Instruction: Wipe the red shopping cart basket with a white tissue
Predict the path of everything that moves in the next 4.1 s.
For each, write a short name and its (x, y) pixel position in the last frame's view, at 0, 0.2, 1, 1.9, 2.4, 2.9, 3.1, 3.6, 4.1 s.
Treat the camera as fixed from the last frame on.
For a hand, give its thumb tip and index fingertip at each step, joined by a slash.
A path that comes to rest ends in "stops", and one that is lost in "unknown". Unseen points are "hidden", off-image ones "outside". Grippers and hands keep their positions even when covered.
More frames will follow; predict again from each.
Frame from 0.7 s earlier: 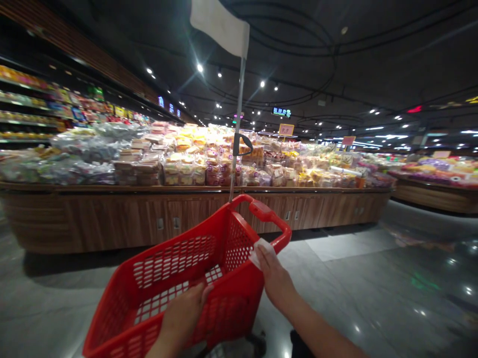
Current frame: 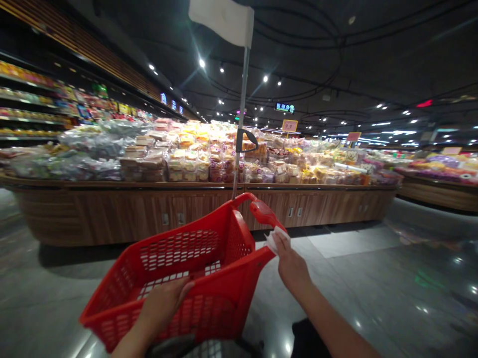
white tissue: (276, 240) (278, 238) (252, 260) (275, 243) (269, 256) (278, 254) (274, 257) (268, 258) (266, 264)
left hand: (190, 282)/(187, 291) (190, 280)/(186, 291) (238, 258)/(233, 266) (227, 263)/(223, 274) (224, 263)/(220, 275) (229, 261)/(226, 271) (231, 259)/(227, 268) (229, 261)/(226, 270) (220, 262)/(218, 273)
right hand: (285, 257)/(272, 234) (285, 257)/(277, 230) (263, 277)/(257, 260) (282, 268)/(284, 241) (287, 268)/(263, 257) (291, 268)/(271, 253) (280, 261)/(266, 257) (271, 263)/(263, 255) (268, 263)/(260, 256)

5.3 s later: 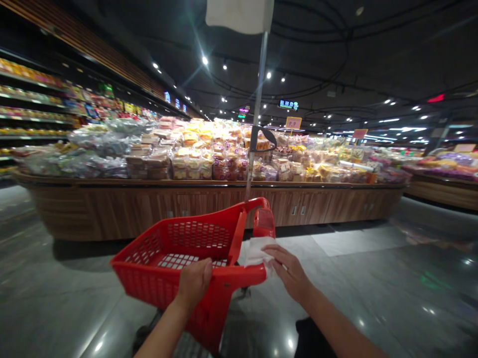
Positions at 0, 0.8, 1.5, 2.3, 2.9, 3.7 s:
red shopping cart: (198, 259) (200, 258) (205, 251) (209, 244) (205, 246) (212, 241)
white tissue: (258, 252) (255, 248) (240, 255) (256, 222) (245, 235) (254, 227)
left hand: (208, 262)/(211, 272) (206, 263)/(210, 272) (228, 269)/(225, 275) (216, 266)/(219, 273) (244, 270)/(230, 275) (238, 270)/(224, 273)
right hand: (272, 260)/(261, 251) (265, 247)/(259, 246) (247, 263)/(240, 253) (259, 225)/(255, 219) (240, 229)/(244, 238) (262, 231)/(255, 225)

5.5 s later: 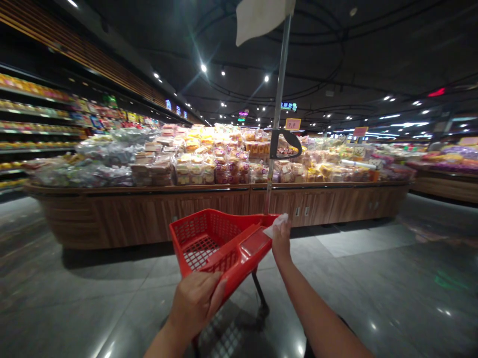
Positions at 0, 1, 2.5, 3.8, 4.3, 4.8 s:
red shopping cart: (218, 251) (221, 257) (228, 245) stops
white tissue: (276, 227) (220, 264) (259, 251) (259, 261) (263, 239) (262, 258)
left hand: (222, 282)/(224, 281) (205, 278)/(206, 290) (231, 262)/(221, 236) (225, 264)/(212, 238) (224, 262)/(211, 237) (222, 266)/(212, 239)
right hand: (276, 226)/(277, 215) (213, 255)/(219, 264) (265, 264)/(253, 243) (256, 264)/(253, 250) (278, 232)/(265, 234) (265, 249)/(258, 253)

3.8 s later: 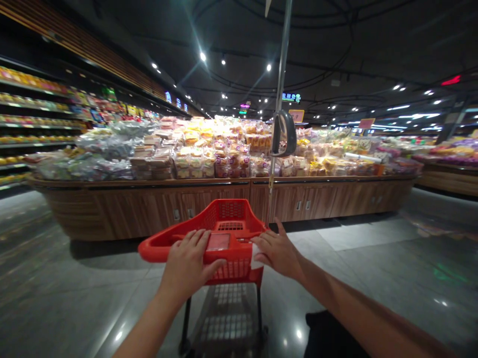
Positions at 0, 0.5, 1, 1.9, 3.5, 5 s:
red shopping cart: (224, 239) (222, 239) (222, 239) (222, 240) (210, 247) (238, 250)
white tissue: (257, 256) (261, 233) (260, 252) (262, 244) (255, 270) (271, 244)
left hand: (222, 258)/(209, 232) (221, 256)/(209, 231) (219, 260)/(209, 233) (219, 261)/(207, 234) (234, 270)/(235, 273) (203, 266)/(210, 270)
right hand: (253, 258)/(251, 244) (277, 226)/(263, 228) (263, 243)/(256, 247) (272, 247)/(264, 245) (259, 249)/(255, 261) (272, 253)/(266, 241)

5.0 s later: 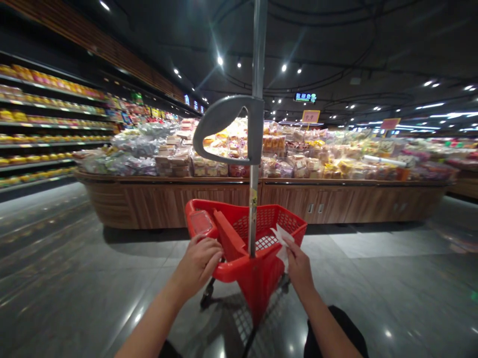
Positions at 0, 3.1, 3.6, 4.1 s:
red shopping cart: (252, 244) (260, 256) (262, 259) (261, 261)
white tissue: (283, 242) (219, 228) (212, 240) (229, 272)
left hand: (221, 255)/(227, 260) (208, 277)/(199, 272) (209, 274)/(200, 269) (211, 269)/(201, 264)
right hand: (284, 250)/(278, 239) (225, 247)/(211, 240) (221, 259)/(206, 251) (240, 270)/(230, 263)

